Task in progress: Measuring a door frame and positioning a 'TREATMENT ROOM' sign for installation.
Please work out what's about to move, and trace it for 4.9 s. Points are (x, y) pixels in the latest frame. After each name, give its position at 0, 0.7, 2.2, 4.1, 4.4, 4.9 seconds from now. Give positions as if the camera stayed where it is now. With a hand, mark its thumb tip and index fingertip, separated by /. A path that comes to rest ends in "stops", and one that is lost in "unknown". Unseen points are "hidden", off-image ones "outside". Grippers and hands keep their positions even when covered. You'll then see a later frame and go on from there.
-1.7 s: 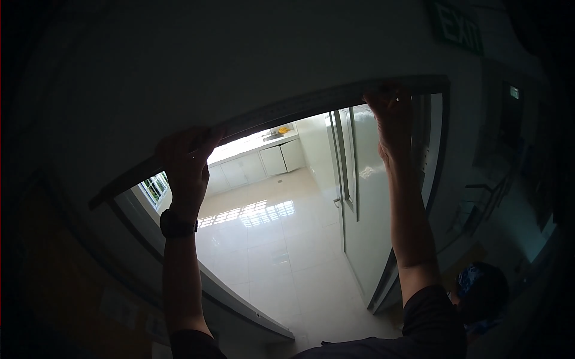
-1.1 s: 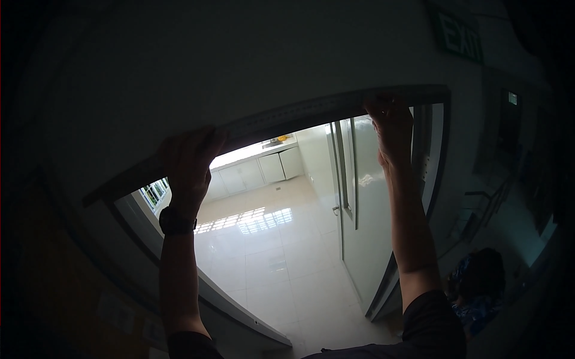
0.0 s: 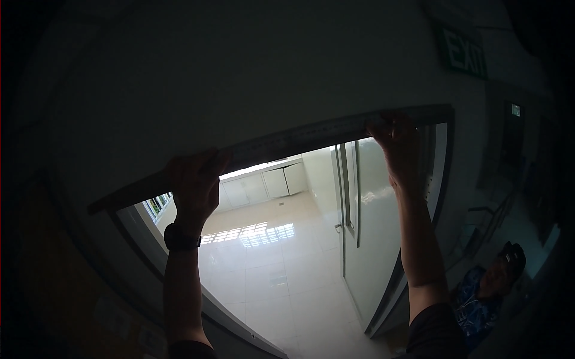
long steel ruler: (279, 141) (280, 142) (314, 126) (313, 119) stops
wooden pencil: hidden hidden (465, 140) (464, 98) stops
left hand: (215, 167)/(227, 155) (212, 167)/(224, 154) (200, 175)/(199, 154) (182, 175)/(181, 157) (182, 175)/(181, 159) (190, 173)/(189, 156)
right hand: (369, 127)/(378, 115) (367, 128)/(376, 116) (479, 128)/(459, 118) (448, 102)/(447, 100) stops

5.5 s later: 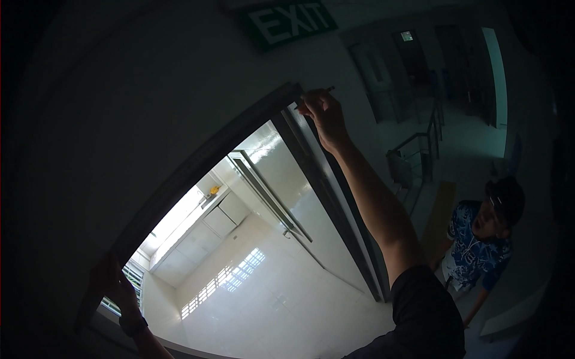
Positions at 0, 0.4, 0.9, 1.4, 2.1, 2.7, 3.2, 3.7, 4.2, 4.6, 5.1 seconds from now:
long steel ruler: (175, 180) (183, 200) (243, 306) (297, 297) (364, 267) (375, 280) (403, 265) (398, 263) stops
wooden pencil: (314, 98) (304, 210) (318, 269) (343, 275) (365, 280) hidden hidden (429, 285) (453, 339) (444, 343) (453, 321)
yellow and black spirit level: hidden hidden hidden hidden (352, 354) outside (348, 348) (347, 312) (369, 293) (378, 285) (378, 283)
left hand: (115, 267)/(109, 252) (122, 265)/(120, 256) (275, 297)/(275, 293) (346, 305)/(347, 301) (336, 353)/(328, 345) outside/(366, 357) (356, 356)/(351, 347) (354, 320)/(347, 312) (369, 303)/(363, 296) (376, 298)/(370, 291) (377, 298)/(370, 291)
right hand: (303, 98)/(301, 101) (297, 214)/(294, 217) (322, 276)/(310, 280) (308, 307)/(305, 300) (362, 282)/(362, 281) (370, 289)/(375, 289) (392, 275)/(394, 273) (427, 288)/(429, 289) (447, 338)/(442, 343) (443, 342)/(443, 345) (452, 324)/(456, 316)

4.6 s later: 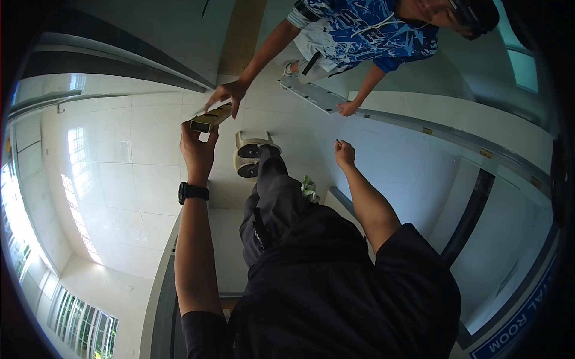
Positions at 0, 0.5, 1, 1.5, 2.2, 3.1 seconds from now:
wooden pencil: (339, 144) (347, 121) (347, 123) (331, 125) hidden outside
yellow and black spirit level: (211, 118) (209, 112) (201, 63) stops
blue TREATMENT ROOM sign: (315, 94) (321, 105) (323, 121) (308, 112) (235, 121) (178, 206)
left hand: (217, 127)/(200, 121) (219, 125)/(201, 118) (223, 199)/(215, 193) (220, 210)/(217, 206) (199, 218)/(192, 218) outside
right hand: (336, 143)/(337, 146) (347, 126)/(349, 115) (348, 126)/(349, 122) (333, 122)/(335, 121) unknown

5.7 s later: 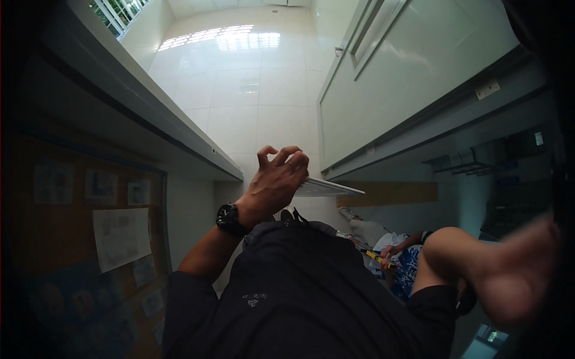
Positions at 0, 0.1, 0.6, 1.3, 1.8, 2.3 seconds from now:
blue TREATMENT ROOM sign: (322, 188) (322, 186) (315, 175) (312, 158) (381, 145) (436, 136)
left hand: (303, 179)/(304, 177) (302, 178)/(303, 176) (301, 166)/(303, 166) (226, 170)/(231, 175) (283, 194)/(284, 195) (259, 178)/(258, 173)

